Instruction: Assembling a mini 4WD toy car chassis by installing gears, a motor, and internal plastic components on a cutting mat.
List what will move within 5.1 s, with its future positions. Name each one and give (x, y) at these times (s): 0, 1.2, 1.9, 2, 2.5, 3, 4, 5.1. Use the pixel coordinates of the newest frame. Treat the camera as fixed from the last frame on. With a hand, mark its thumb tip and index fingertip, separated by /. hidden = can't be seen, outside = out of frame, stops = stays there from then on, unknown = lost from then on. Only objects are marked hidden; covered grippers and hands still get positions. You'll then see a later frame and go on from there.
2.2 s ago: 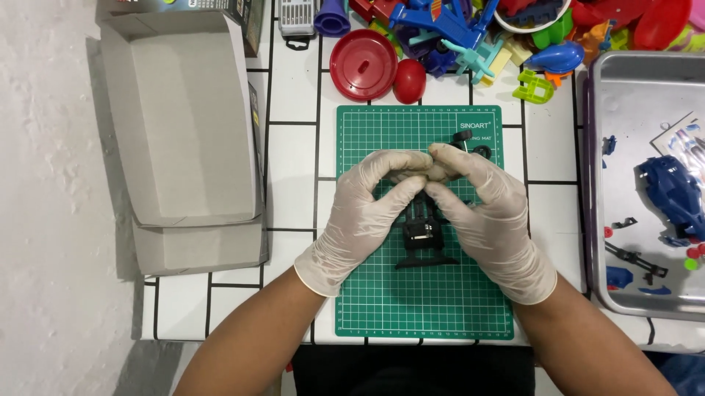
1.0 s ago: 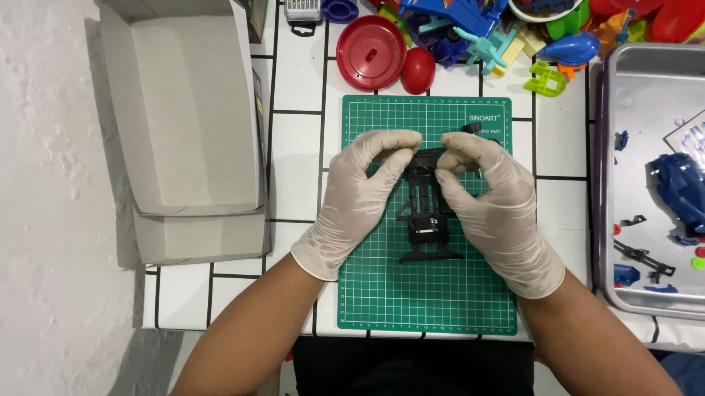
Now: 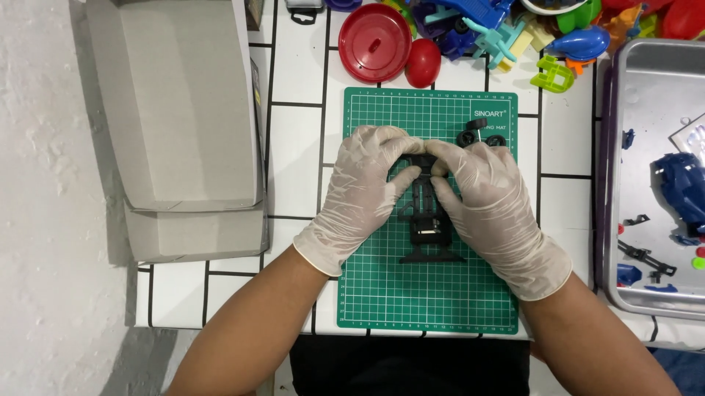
left hand: (420, 169)/(421, 149) (400, 152)/(408, 130) (417, 170)/(419, 136) (418, 170)/(419, 136) (417, 169)/(419, 135) (417, 169)/(420, 135) (404, 168)/(413, 144) (400, 182)/(374, 80)
right hand: (440, 176)/(427, 143) (447, 177)/(434, 150) (436, 181)/(427, 156) (438, 179)/(431, 162) (440, 177)/(441, 177) (440, 179)/(440, 178) (489, 162)/(477, 140) (521, 129)/(586, 86)

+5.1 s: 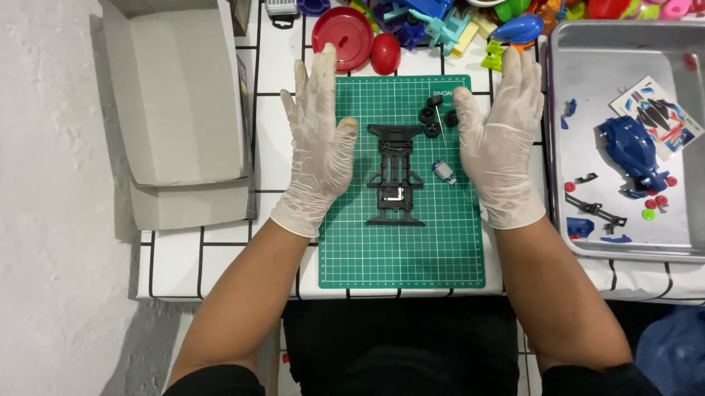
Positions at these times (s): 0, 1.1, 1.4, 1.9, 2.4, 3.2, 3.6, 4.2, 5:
blue car body shell: (632, 152) (632, 152) (632, 152) (632, 152) (661, 134) (607, 148) stops
tiny black plastic part: (609, 228) (609, 228) (609, 228) (609, 228) (609, 228) (609, 228) (613, 222) (620, 211) (407, 124)
black plastic bracket: (611, 217) (611, 217) (611, 217) (611, 217) (611, 217) (611, 217) (611, 217) (615, 197) (606, 207)
left hand: (352, 127)/(331, 52) (335, 118)/(347, 145) (322, 121)/(332, 154) (332, 116)/(329, 150) (363, 113)/(370, 82) (363, 115)/(367, 90) (364, 114)/(369, 90) (376, 123)/(382, 95) (394, 134)/(398, 128)
right hand: (462, 91)/(512, 52) (477, 155)/(495, 164) outside (648, 174)/(684, 141) (661, 154)/(694, 119) (631, 166)/(655, 129) (624, 237)/(626, 229) (628, 217)/(632, 218) (417, 148)/(416, 124)

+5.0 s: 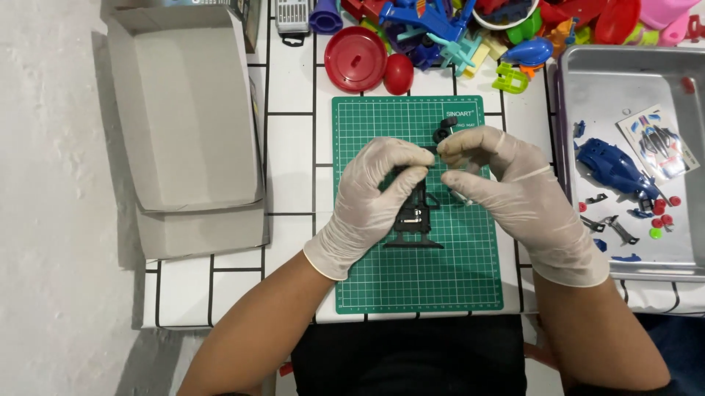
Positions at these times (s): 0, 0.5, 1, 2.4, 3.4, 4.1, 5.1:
tiny black plastic part: (435, 155) (418, 154) (425, 152) hidden hidden hidden hidden
left hand: (424, 166)/(428, 161) (408, 153)/(412, 145) (401, 150)/(404, 122) (418, 226)/(412, 129) (417, 233)/(420, 128) (420, 234)/(422, 126) (401, 167)/(408, 110)
right hand: (444, 178)/(443, 154) (426, 158)/(429, 155) (431, 152)/(431, 149) (420, 160)/(417, 157) (422, 163)/(421, 159) (420, 163)/(416, 151) (453, 157)/(438, 145)

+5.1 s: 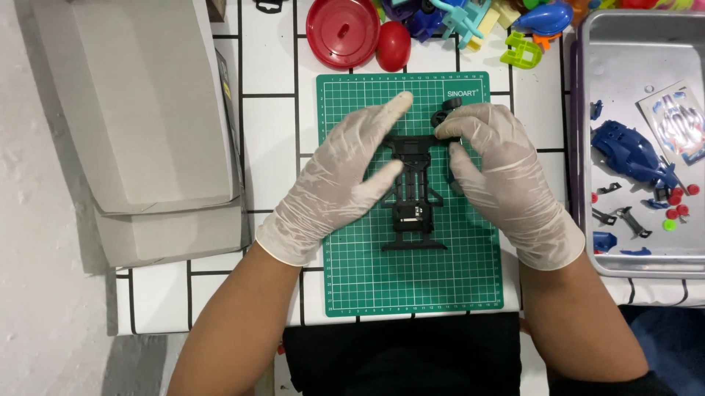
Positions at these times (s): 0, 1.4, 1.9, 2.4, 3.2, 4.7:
small metal terminal clip: hidden hidden hidden (616, 210) (537, 203) (428, 196)
left hand: (398, 161)/(407, 95) (370, 118)/(380, 103) (412, 151)/(402, 85) (413, 143)/(401, 78) (450, 182)/(458, 168) (399, 142)/(411, 139)
right hand: (458, 146)/(440, 134) (471, 132)/(469, 159) (660, 192)/(661, 167) (628, 216)/(623, 205) (541, 197)/(544, 196) (432, 191)/(433, 188)

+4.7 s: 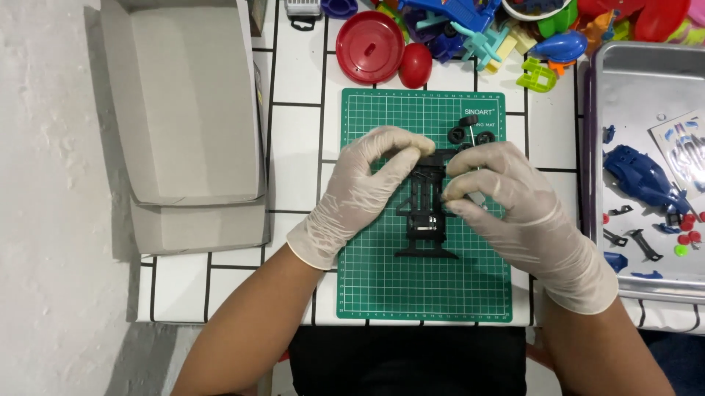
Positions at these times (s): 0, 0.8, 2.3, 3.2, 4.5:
left hand: (419, 151)/(431, 149) (398, 219)/(390, 197) (398, 214)/(391, 197) stops
right hand: (449, 198)/(450, 196) (426, 218)/(423, 220) (422, 216)/(422, 201) (420, 213)/(424, 201) (423, 206)/(421, 190)

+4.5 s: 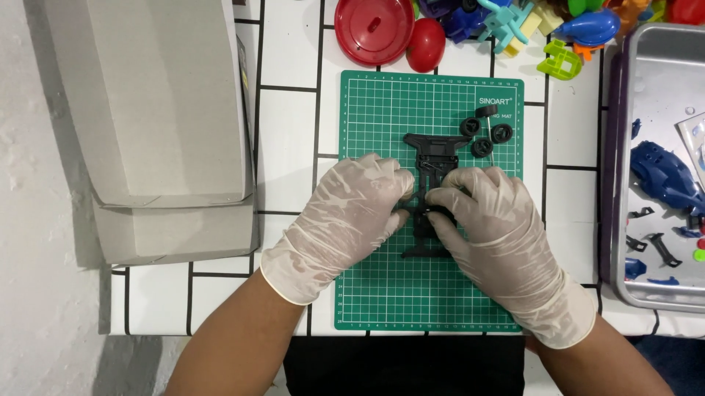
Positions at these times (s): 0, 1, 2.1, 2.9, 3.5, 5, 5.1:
black toy car chassis: (432, 196) (438, 191) (431, 198) (433, 210) (434, 208) (432, 196) (432, 196)
small metal terminal clip: hidden (438, 210) (426, 217) (426, 229) (426, 228) hidden hidden
left hand: (400, 213)/(394, 201) (404, 201)/(400, 195) (435, 160)/(448, 171) (438, 168)/(440, 188) (439, 169)/(448, 184) (433, 159)/(449, 154) (433, 158)/(448, 157)
right hand: (434, 210)/(433, 193) (444, 255)/(457, 202) (433, 284)/(456, 208) (454, 168)/(457, 160) (456, 169)/(460, 163) (461, 182)/(458, 159) (462, 182)/(456, 159)

